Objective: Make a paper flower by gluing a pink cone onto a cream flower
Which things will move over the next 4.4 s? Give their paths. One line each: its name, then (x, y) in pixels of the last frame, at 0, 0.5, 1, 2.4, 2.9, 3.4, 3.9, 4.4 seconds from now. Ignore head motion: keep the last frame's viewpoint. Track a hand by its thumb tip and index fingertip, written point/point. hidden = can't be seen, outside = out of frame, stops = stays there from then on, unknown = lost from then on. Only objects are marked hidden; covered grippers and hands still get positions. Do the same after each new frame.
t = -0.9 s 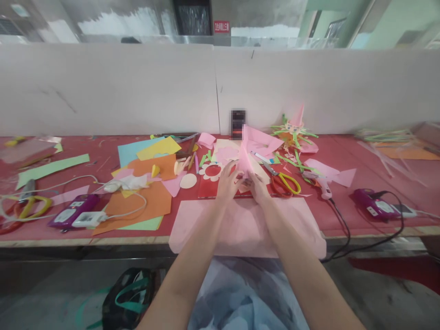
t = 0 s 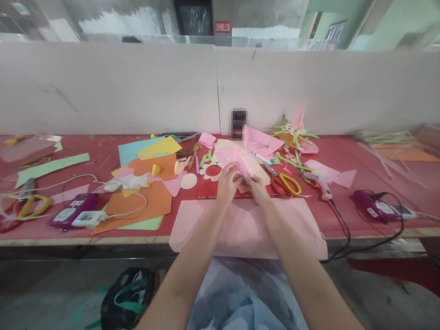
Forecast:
left hand: (242, 176)/(241, 176) (242, 176)/(242, 174) (241, 176)/(240, 175) (243, 175)/(237, 163) (239, 172)/(238, 165) (246, 175)/(241, 165) (244, 176)/(237, 163) (243, 176)/(238, 164)

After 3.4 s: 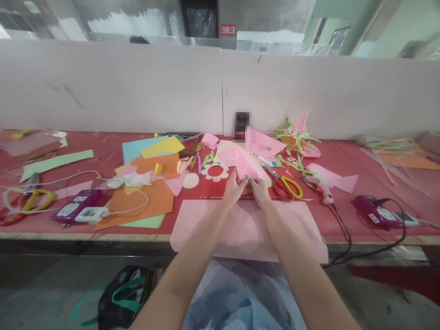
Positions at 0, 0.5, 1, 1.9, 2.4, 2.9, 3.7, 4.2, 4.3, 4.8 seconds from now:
left hand: (248, 177)/(244, 166) (246, 177)/(240, 164) (246, 177)/(240, 165) (245, 174)/(240, 165) (244, 171)/(240, 166) (246, 176)/(240, 165) (248, 179)/(247, 179) stops
right hand: (247, 175)/(247, 183) (249, 174)/(243, 180) (249, 174)/(244, 180) (248, 175)/(240, 181) (255, 172)/(240, 174) (253, 172)/(248, 173) (253, 171)/(248, 176) stops

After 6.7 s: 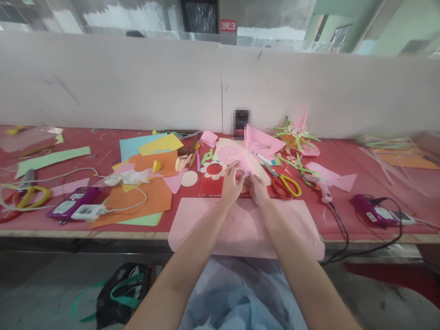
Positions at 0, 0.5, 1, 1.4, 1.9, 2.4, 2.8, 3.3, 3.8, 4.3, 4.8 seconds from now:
folded pink paper cone: (244, 165) (244, 166) (245, 167) (245, 167) (243, 168) (242, 169) (242, 170) (240, 166) (234, 169) (234, 168) (244, 165)
left hand: (244, 174)/(244, 171) (243, 174)/(243, 174) (243, 175)/(243, 175) (244, 176)/(244, 174) (244, 175)/(244, 173) (245, 176)/(244, 170) (244, 175)/(244, 169) (242, 172)/(238, 164) (238, 169)/(227, 160) (233, 166)/(230, 162) (245, 174)/(240, 163)
right hand: (250, 172)/(246, 176) (245, 173)/(243, 175) (247, 173)/(244, 175) (247, 173)/(245, 177) (250, 172)/(248, 176) (249, 173)/(247, 177) (248, 173)/(245, 176) (249, 172)/(244, 176) (235, 185)/(234, 189) (250, 172)/(242, 172) (253, 170)/(246, 169)

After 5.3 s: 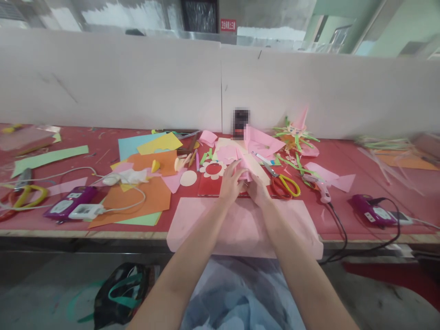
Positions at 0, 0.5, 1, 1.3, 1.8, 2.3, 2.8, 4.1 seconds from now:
right hand: (250, 172)/(245, 170) (251, 170)/(246, 171) (251, 170)/(246, 173) (250, 171)/(249, 178) (247, 174)/(246, 175) (253, 169)/(251, 172) (248, 171)/(243, 173) (241, 173)/(235, 176)

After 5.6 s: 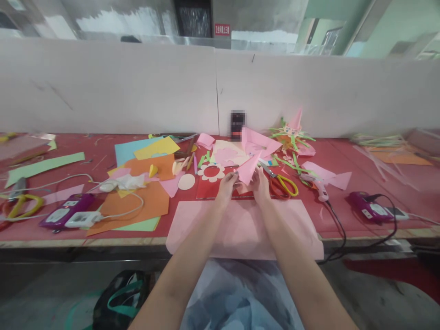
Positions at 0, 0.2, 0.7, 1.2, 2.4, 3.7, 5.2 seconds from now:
right hand: (260, 169)/(252, 166) (256, 170)/(251, 166) (255, 171)/(252, 168) (253, 172)/(252, 167) stops

